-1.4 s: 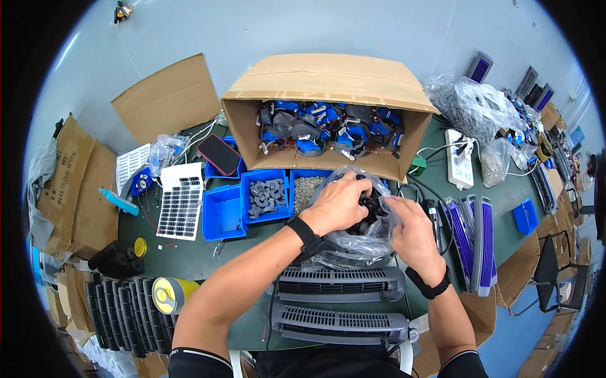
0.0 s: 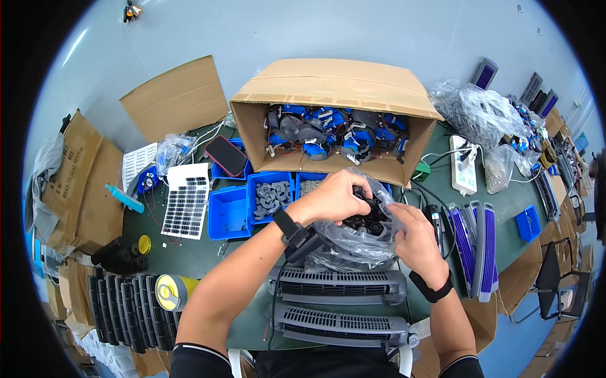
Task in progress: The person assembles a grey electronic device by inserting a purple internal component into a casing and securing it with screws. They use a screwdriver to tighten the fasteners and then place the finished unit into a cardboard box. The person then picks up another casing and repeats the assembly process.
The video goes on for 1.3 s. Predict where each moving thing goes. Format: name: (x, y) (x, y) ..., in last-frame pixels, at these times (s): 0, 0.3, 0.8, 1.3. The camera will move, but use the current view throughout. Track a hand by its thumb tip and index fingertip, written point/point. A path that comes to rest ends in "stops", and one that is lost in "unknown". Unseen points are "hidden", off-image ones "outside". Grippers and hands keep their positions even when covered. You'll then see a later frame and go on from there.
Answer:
handful of small black plastic parts: (359, 194) (352, 190) (344, 185) (237, 207)
left hand: (369, 212)/(367, 203) (368, 208)/(367, 199) (362, 200)/(360, 191) (241, 215)/(239, 203)

